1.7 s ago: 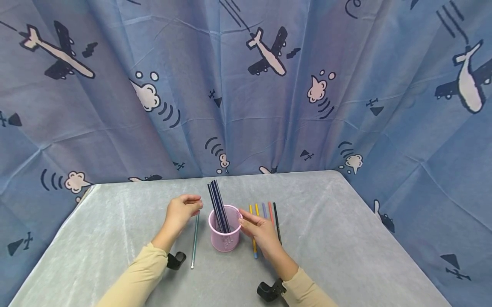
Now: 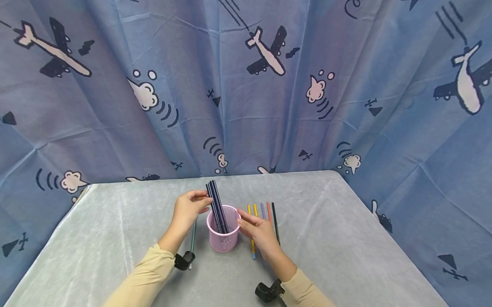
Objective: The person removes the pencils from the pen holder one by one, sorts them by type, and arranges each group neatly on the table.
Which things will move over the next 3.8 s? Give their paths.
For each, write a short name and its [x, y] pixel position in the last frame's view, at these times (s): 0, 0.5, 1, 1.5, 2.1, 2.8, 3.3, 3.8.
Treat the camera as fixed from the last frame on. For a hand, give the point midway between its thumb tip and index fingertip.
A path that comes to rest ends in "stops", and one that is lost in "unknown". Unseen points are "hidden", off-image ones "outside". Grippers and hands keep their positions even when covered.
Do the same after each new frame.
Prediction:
dark blue pencil with white eraser: [214, 214] [214, 214] [214, 213] [211, 207] [206, 201] [201, 198] [197, 195] [191, 194]
left hand: [219, 195] [220, 195] [219, 194] [216, 188] [211, 183] [202, 177] [197, 174] [192, 174]

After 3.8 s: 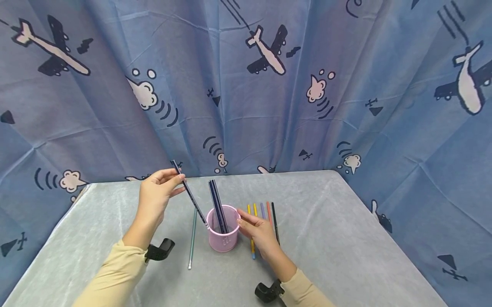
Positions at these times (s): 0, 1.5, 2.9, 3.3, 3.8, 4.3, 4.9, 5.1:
dark blue pencil with white eraser: [191, 194] [189, 212] [186, 229] [186, 231] [187, 235] stops
left hand: [191, 174] [197, 187] [201, 203] [201, 207] [202, 212] [200, 214] stops

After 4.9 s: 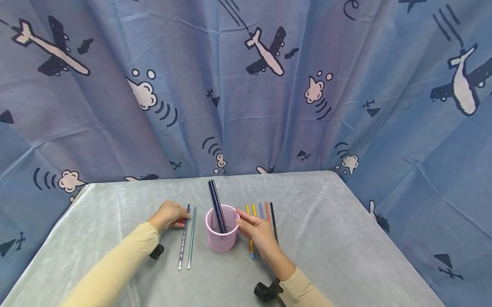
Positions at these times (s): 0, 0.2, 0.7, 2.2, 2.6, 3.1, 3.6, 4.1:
left hand: [198, 215] [198, 215] [197, 216] [211, 192] [216, 192] [220, 192] stops

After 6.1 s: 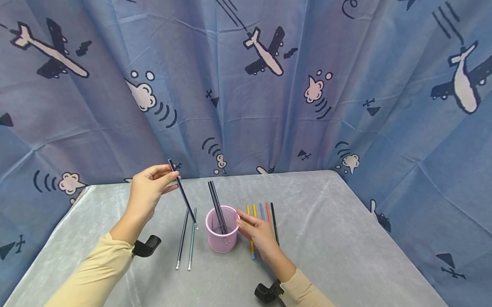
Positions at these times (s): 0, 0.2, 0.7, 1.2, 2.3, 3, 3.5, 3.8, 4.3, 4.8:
dark blue pencil with white eraser: [185, 196] [180, 197] [179, 207] [176, 215] [175, 229] [175, 235] [175, 236] stops

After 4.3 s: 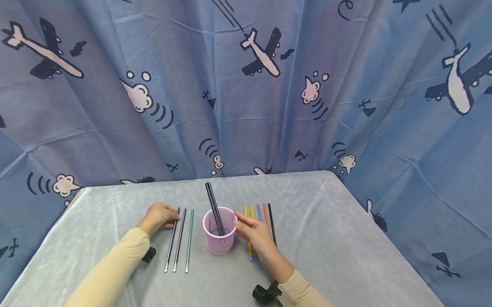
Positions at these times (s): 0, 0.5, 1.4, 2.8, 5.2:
dark blue pencil with white eraser: [214, 213] [214, 213] [214, 213] [215, 213] [166, 205]
left hand: [187, 216] [189, 207] [213, 196] [221, 195] [173, 184]

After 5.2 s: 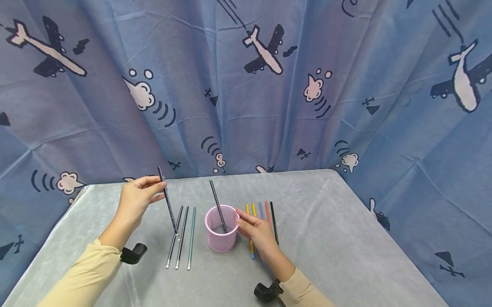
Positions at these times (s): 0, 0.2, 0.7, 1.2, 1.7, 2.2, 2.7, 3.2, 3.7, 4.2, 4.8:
dark blue pencil with white eraser: [168, 203] [166, 208] [164, 224] [165, 229] [167, 230] [166, 237] [166, 238] [163, 250] [163, 250] [163, 250] hidden
left hand: [175, 182] [173, 185] [178, 197] [181, 201] [183, 205] [184, 211] [184, 214] [184, 215] [193, 197] [211, 194] [220, 194]

